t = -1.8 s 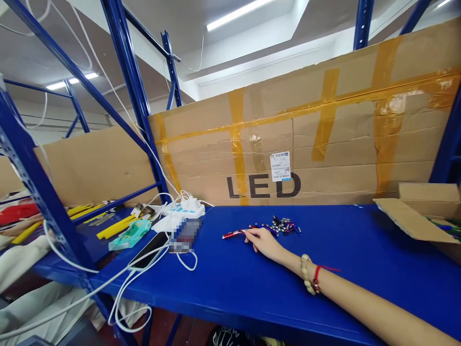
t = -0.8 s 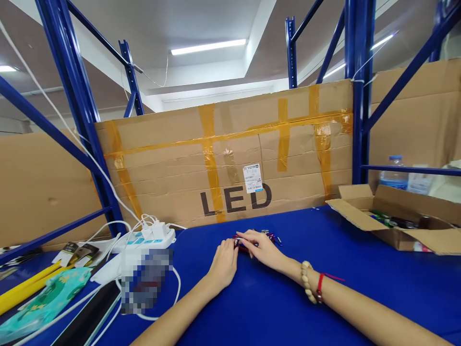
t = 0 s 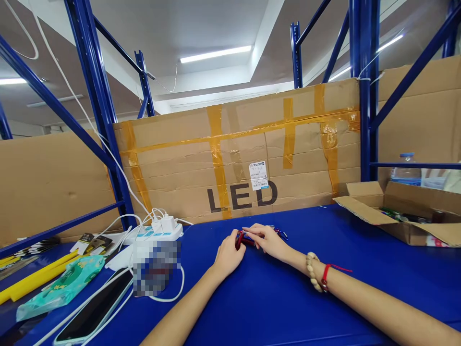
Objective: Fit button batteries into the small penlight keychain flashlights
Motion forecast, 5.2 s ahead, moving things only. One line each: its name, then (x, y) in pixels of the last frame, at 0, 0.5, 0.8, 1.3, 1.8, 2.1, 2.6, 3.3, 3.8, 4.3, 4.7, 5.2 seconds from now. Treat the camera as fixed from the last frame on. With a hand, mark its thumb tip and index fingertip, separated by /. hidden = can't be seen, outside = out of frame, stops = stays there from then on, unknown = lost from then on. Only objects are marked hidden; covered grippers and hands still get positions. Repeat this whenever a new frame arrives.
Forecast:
red penlight flashlight: (238, 239) (241, 232) (241, 235) (244, 236) (246, 230) (246, 227) (245, 226) (235, 232) (240, 236) (243, 239) (244, 241) (237, 237)
left hand: (246, 240)/(244, 238) (243, 231)/(243, 233) (242, 232)/(241, 233) (244, 233)/(244, 239) (249, 231)/(251, 235) (249, 230)/(252, 236) (247, 228)/(250, 234) (239, 226)/(242, 232) (247, 231)/(248, 234) (250, 236)/(249, 241) (253, 233)/(254, 244) (245, 232)/(245, 234)
right hand: (244, 232)/(237, 231) (244, 232)/(237, 231) (243, 237)/(238, 237) (244, 236)/(244, 244) (248, 226)/(243, 230) (248, 225)/(241, 227) (250, 224)/(242, 224) (271, 216)/(272, 214) (255, 220)/(256, 230) (246, 231)/(246, 237) (252, 219)/(253, 224) (267, 225)/(267, 223)

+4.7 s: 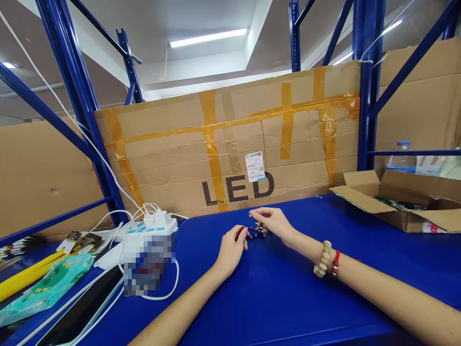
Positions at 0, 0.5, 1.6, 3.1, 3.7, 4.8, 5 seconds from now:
left hand: (249, 225)/(250, 236) (242, 225)/(241, 226) (234, 222)/(233, 222) (244, 237)/(243, 229) (250, 241)/(252, 234) (259, 242)/(259, 227) (259, 242)/(263, 231)
right hand: (249, 211)/(249, 216) (263, 217)/(263, 215) (263, 211)/(259, 211) (252, 231)/(256, 232) (252, 226)/(252, 224) (264, 207)/(266, 206) (264, 212)/(264, 209)

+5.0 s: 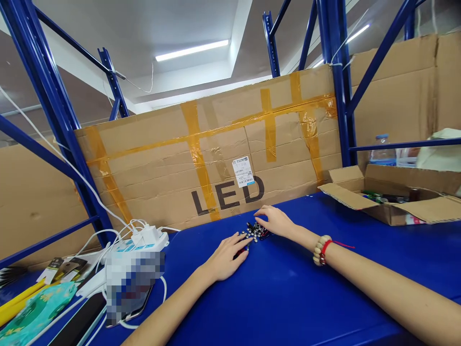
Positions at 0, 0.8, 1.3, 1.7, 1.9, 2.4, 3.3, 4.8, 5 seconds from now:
red penlight flashlight: hidden (218, 249) (220, 249) (221, 252) (221, 252) (227, 253) hidden (197, 250) (197, 250)
blue penlight flashlight: hidden (224, 245) (229, 241) (228, 245) (231, 244) (230, 243) hidden (196, 245) (196, 245)
left hand: (249, 251)/(253, 239) (226, 246)/(217, 235) (230, 249)/(222, 236) (230, 248)/(223, 237) (230, 249)/(224, 236) (238, 253)/(232, 236) (218, 247)/(214, 239) (233, 245)/(237, 245) (229, 241)/(232, 240)
right hand: (254, 219)/(254, 215) (238, 250)/(237, 247) (243, 241)/(237, 242) (241, 242)/(236, 241) (242, 242)/(239, 242) (238, 245)/(235, 243) (247, 237)/(242, 236) (244, 243)/(244, 243) (243, 243)/(243, 245)

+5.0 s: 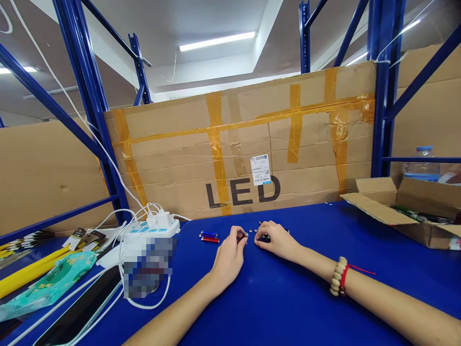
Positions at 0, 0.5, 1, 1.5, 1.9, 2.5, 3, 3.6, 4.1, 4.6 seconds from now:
red penlight flashlight: (241, 235) (240, 233) (239, 233) (234, 231) (236, 233) (241, 240) (246, 246) (249, 230) (245, 235) (232, 229)
left hand: (243, 236)/(246, 236) (242, 236)/(245, 236) (241, 235)/(244, 236) (238, 232)/(240, 230) (238, 235)/(242, 233) (249, 249)/(256, 255) (240, 239)/(248, 237) (241, 232)/(239, 224) (245, 235)/(247, 234) (235, 229)/(235, 229)
right hand: (256, 241)/(256, 243) (249, 231)/(244, 234) (249, 234)/(244, 236) (252, 244)/(249, 234) (251, 243)/(249, 231) (256, 231)/(249, 231) (249, 237)/(247, 242) (249, 238)/(248, 238) (248, 239)/(244, 235) (252, 238)/(250, 234)

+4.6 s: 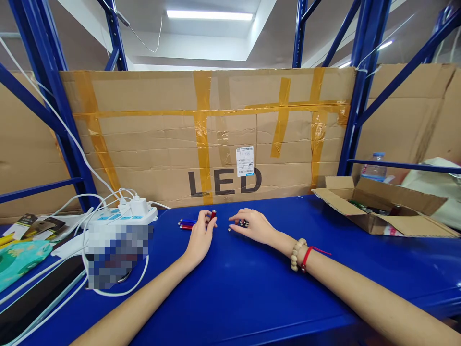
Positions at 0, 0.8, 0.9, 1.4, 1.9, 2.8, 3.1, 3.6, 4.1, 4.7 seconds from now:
red penlight flashlight: (212, 217) (216, 219) stops
left hand: (215, 217)/(215, 217) (219, 220)/(222, 219) (221, 221)/(222, 220) (222, 223)/(226, 223) (223, 226)/(228, 225) (222, 225)/(222, 223) (222, 225)/(225, 222) (221, 224)/(225, 222) (222, 225)/(228, 226) (222, 223)/(223, 221)
right hand: (230, 226)/(229, 223) (230, 230)/(234, 230) (230, 231)/(235, 230) (230, 215)/(226, 217) (225, 224)/(225, 224) (233, 228)/(231, 226) (233, 229)/(232, 230) (232, 226)/(233, 228) (227, 220)/(224, 222) (228, 221)/(224, 218)

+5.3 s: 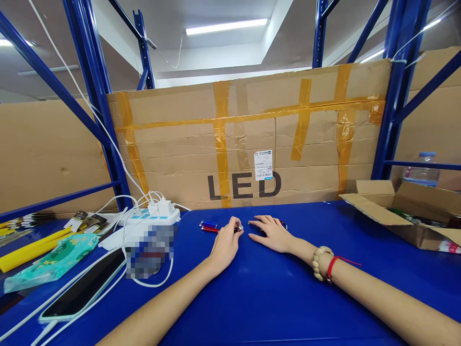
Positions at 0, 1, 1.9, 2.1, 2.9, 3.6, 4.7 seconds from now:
right hand: (249, 235)/(247, 223) (249, 235)/(243, 230) (246, 243)/(241, 242) (245, 244)/(242, 244) (251, 224)/(249, 225) (265, 207)/(258, 204) (269, 221)/(269, 217)

